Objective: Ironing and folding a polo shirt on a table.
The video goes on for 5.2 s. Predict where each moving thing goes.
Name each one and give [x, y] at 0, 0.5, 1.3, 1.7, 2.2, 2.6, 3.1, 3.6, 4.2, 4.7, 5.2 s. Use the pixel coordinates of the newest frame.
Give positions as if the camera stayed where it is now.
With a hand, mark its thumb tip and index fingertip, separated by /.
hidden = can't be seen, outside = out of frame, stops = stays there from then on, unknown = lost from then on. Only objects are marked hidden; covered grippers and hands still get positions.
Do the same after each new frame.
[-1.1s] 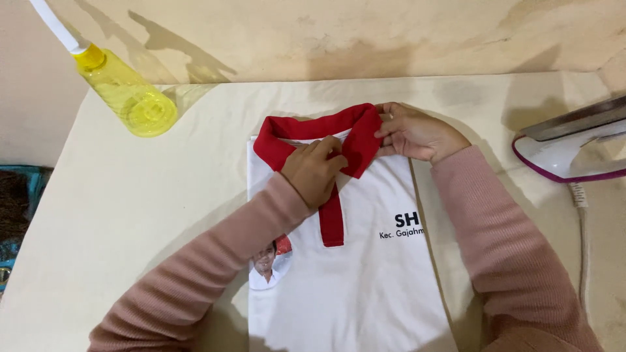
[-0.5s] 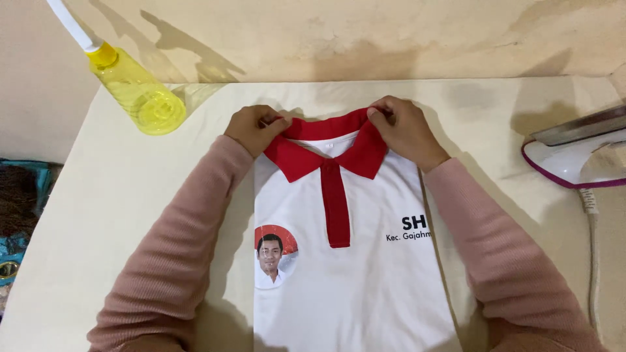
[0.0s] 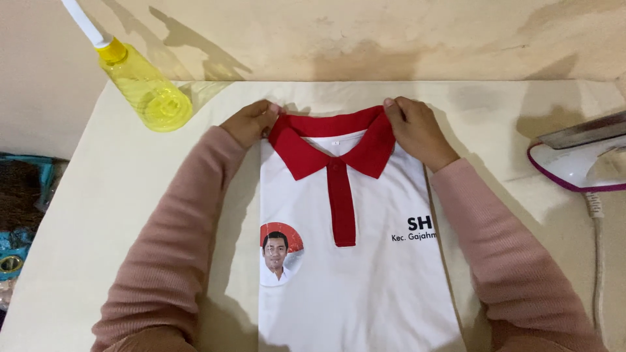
left hand: [279, 107]/[283, 112] [288, 120]/[280, 107] [307, 118]/[302, 114] [302, 111]/[290, 108] [335, 141]/[308, 125] [333, 152]/[307, 126] [317, 166]/[312, 137] [318, 136]/[313, 134] [323, 161]/[321, 157] [308, 240]/[306, 193] [324, 351]/[338, 294]
right hand: [389, 105]/[387, 120] [395, 121]/[395, 114] [375, 108]/[378, 104] [386, 97]/[391, 104] [376, 118]/[379, 116] [383, 119]/[383, 120] [347, 186]/[338, 163] [349, 188]/[332, 165] [347, 190]/[336, 172] [382, 194]/[391, 162] [447, 235]/[474, 199]

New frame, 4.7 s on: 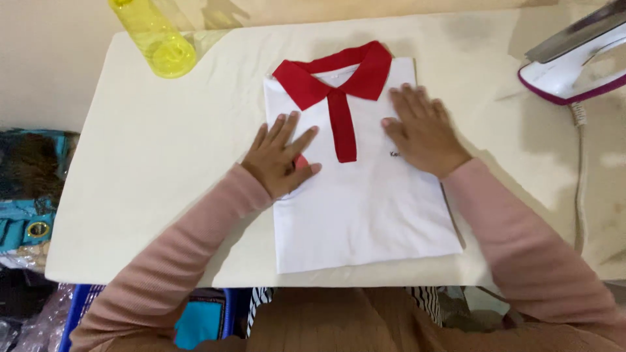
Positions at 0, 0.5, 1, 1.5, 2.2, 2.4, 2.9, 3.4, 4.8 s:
white and purple clothes iron: [583, 58] [583, 58] [593, 55] [418, 144] [483, 135] [448, 140] [367, 186] [369, 274] [408, 215]
left hand: [317, 168]/[314, 129] [336, 253]/[347, 208] [287, 150]/[294, 134] [299, 116]/[294, 89] [296, 118]/[292, 93] [294, 117]/[293, 92] [287, 115]/[292, 98] [288, 117]/[291, 98] [281, 104]/[262, 79]
right hand: [385, 119]/[393, 93] [448, 154]/[473, 118] [618, 54]/[620, 39] [424, 123]/[440, 122] [471, 96]/[521, 102] [442, 109]/[474, 120] [344, 181]/[374, 176] [354, 314]/[381, 283] [388, 212]/[404, 210]

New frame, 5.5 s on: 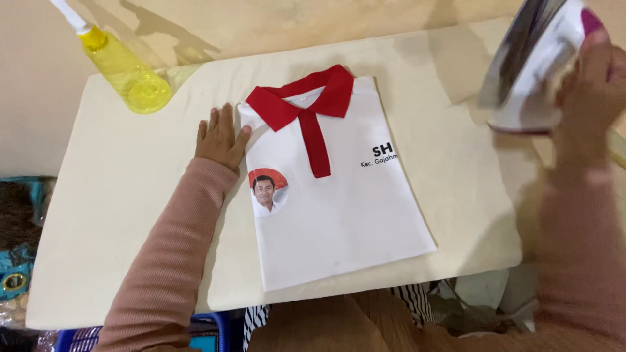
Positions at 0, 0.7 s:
left hand: [246, 127]/[227, 106] [249, 129]/[236, 137]
right hand: [602, 43]/[574, 48] [574, 126]/[563, 122]

